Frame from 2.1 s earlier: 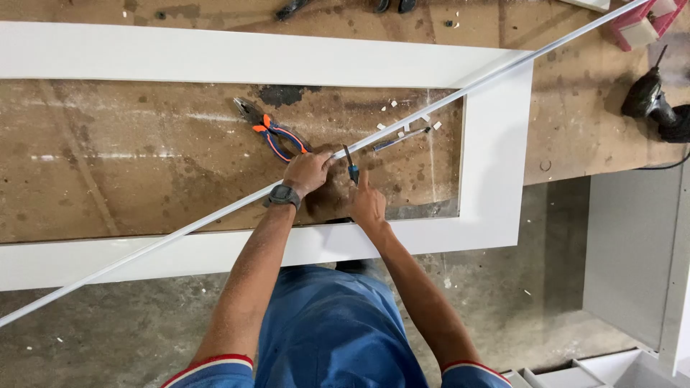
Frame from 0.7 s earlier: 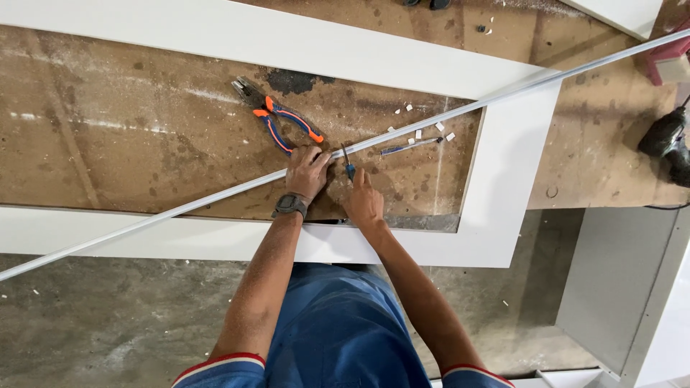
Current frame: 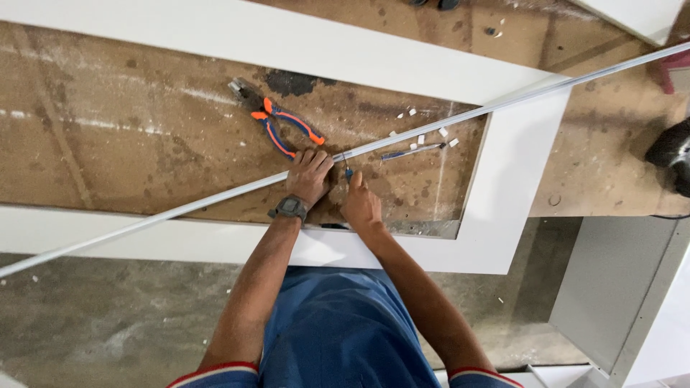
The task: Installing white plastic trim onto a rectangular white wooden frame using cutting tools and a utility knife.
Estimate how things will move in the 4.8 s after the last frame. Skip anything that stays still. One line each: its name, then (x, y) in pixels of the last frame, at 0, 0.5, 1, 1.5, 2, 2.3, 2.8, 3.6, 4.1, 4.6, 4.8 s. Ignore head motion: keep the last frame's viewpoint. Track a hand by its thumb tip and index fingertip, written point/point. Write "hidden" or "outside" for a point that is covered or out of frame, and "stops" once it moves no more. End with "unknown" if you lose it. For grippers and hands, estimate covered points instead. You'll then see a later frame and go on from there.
blue and black utility knife: (348, 174) (349, 171) (349, 172) (348, 174) (350, 173) (351, 170) (379, 203) (444, 243) stops
long white plastic trim strip: (339, 157) (339, 158) (337, 158) (334, 158) (337, 159) (336, 157) (341, 160) (344, 178) (350, 184) (347, 189) (345, 191)
left hand: (321, 166)/(329, 160) (324, 167)/(331, 157) (324, 164)/(328, 157) (326, 159)/(321, 155) (327, 163)/(326, 153) (328, 162)/(324, 150) (335, 166)/(330, 162) (343, 186)/(333, 185) (343, 197)/(338, 197) (343, 201)/(332, 206) (348, 206)/(333, 212)
right hand: (352, 198)/(359, 178) (350, 193)/(361, 171) (346, 191)/(353, 175) (346, 195)/(359, 167) (348, 191)/(357, 171) (357, 184)/(357, 156) (367, 202)/(376, 185) (363, 179)/(352, 163) (363, 185)/(357, 170) (359, 192)/(350, 172) (362, 196)/(346, 174)

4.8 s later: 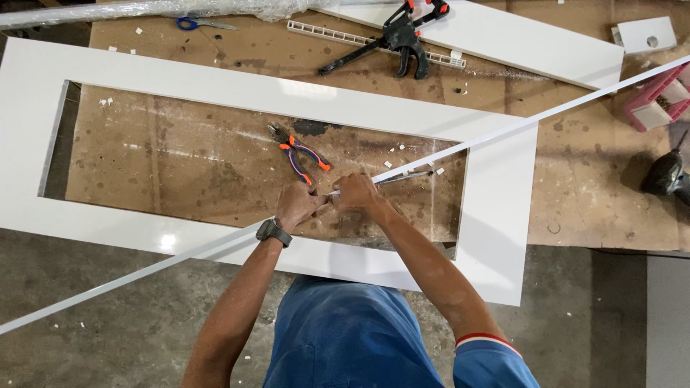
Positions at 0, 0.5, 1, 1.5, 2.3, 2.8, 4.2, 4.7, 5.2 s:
long white plastic trim strip: (329, 195) (195, 285) (255, 321) outside outside (256, 376) (283, 241) (294, 240) (294, 240)
white plastic trim offcut: hidden (526, 116) (517, 101) (486, 126) (502, 120) (442, 134) stops
left hand: (326, 198)/(316, 205) (314, 204)/(306, 217) (296, 211)/(279, 203) (299, 271)/(304, 257) (300, 287)/(305, 250) (273, 252)/(278, 242) (245, 242)/(258, 234) (266, 248)/(276, 242) (272, 248)/(281, 243)
right hand: (346, 204)/(335, 189) (324, 212)/(323, 203) (293, 197)/(291, 178) (326, 250)/(331, 239) (375, 221)/(365, 196) (300, 306)/(288, 295) (393, 224)/(385, 238) (406, 220)/(402, 239) (429, 229)/(425, 242)

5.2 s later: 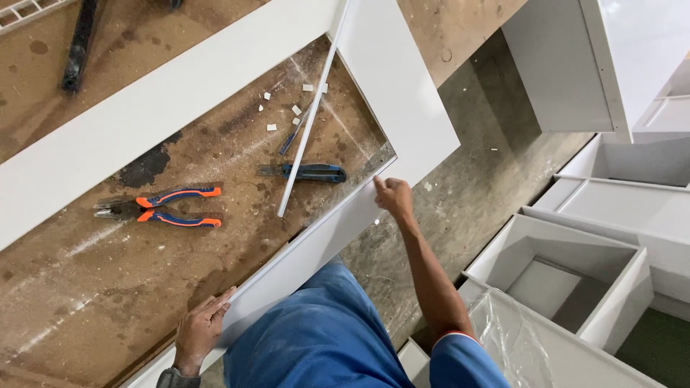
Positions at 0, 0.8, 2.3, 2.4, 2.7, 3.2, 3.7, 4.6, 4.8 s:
long white plastic trim strip: (248, 282) (249, 287) (248, 272) (248, 274) (245, 269) (241, 273) (252, 274) (271, 273) (270, 272)
left hand: (229, 306)/(232, 290) (233, 306)/(236, 292) (308, 234)/(310, 223) (307, 233)/(307, 228) (308, 232)/(311, 221) (365, 184)/(364, 185) (378, 182)/(383, 171) (396, 167)/(398, 166) (400, 164)/(394, 171)
right hand: (376, 179)/(377, 192) (406, 168)/(411, 155) (406, 163)/(394, 169) (402, 168)/(395, 169) (409, 190)/(393, 160) (406, 199)/(414, 142) (419, 174)/(406, 173) stops

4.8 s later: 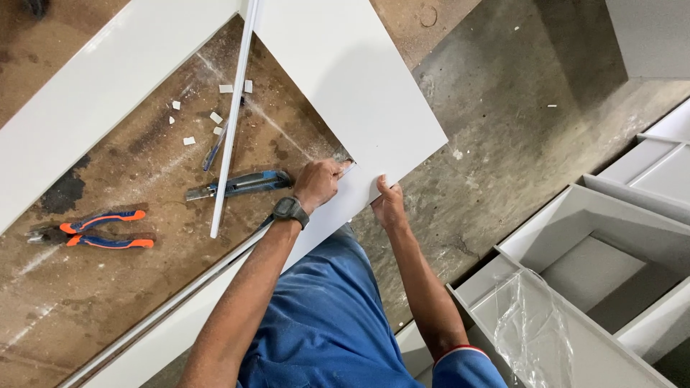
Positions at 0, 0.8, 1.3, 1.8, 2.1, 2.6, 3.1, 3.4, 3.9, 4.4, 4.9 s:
long white plastic trim strip: (178, 296) (176, 297) (166, 285) (166, 278) (164, 271) (137, 262) (177, 237) (123, 273) (30, 329) (26, 333) outside
left hand: (346, 167)/(343, 174) (345, 166)/(348, 166) (307, 207)/(322, 187) (297, 204)/(310, 185) (276, 215)/(290, 191) (235, 239)/(232, 215) (35, 319)/outside outside/(1, 354) outside (12, 370)/(13, 343) outside
right hand: (382, 176)/(373, 171) (382, 173)/(373, 167) (363, 191)/(373, 156) (360, 206)/(334, 172) (354, 212)/(326, 169) (331, 216)/(298, 178) (208, 254)/(188, 224) (63, 308)/(33, 295) (6, 337)/outside (16, 331)/outside (7, 348)/outside

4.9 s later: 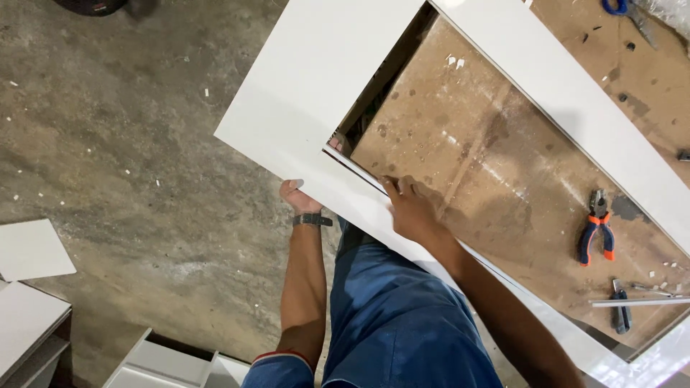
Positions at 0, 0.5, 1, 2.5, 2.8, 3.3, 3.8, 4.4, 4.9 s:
long white plastic trim strip: (471, 252) (468, 243) (484, 249) (505, 253) (500, 251) (511, 255) (470, 238) (489, 251) (493, 247)
right hand: (389, 209)/(387, 182) (342, 154)/(341, 144) (344, 158)/(335, 146) (363, 164)/(344, 148) (358, 166)/(347, 155) (354, 174)/(328, 150) (322, 191)/(334, 151) (330, 172)/(330, 151) (389, 185)/(385, 176)

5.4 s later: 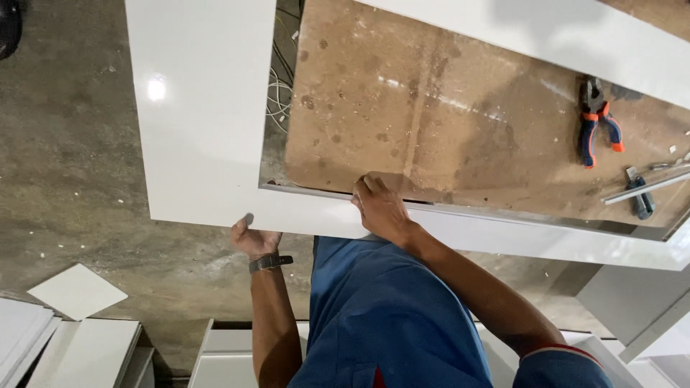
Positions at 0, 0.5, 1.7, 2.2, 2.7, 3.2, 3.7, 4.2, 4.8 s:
long white plastic trim strip: (474, 212) (491, 222) (463, 217) (450, 212) (454, 213) (454, 218) (450, 216) (447, 216) (478, 230)
left hand: (244, 221)/(249, 192) (202, 215)/(215, 189) (231, 201)/(238, 174) (215, 194)/(229, 171) (200, 188)/(215, 169) (207, 194)/(225, 171) (201, 197)/(220, 170) (207, 214)/(203, 195) (419, 268)/(428, 217)
right hand: (354, 203)/(358, 191) (397, 209)/(403, 200) (332, 186)/(312, 170) (279, 166)/(257, 153) (275, 170)/(246, 149) (273, 176)/(253, 165) (265, 178)/(252, 171) (357, 195)/(352, 166) (519, 273)/(562, 236)

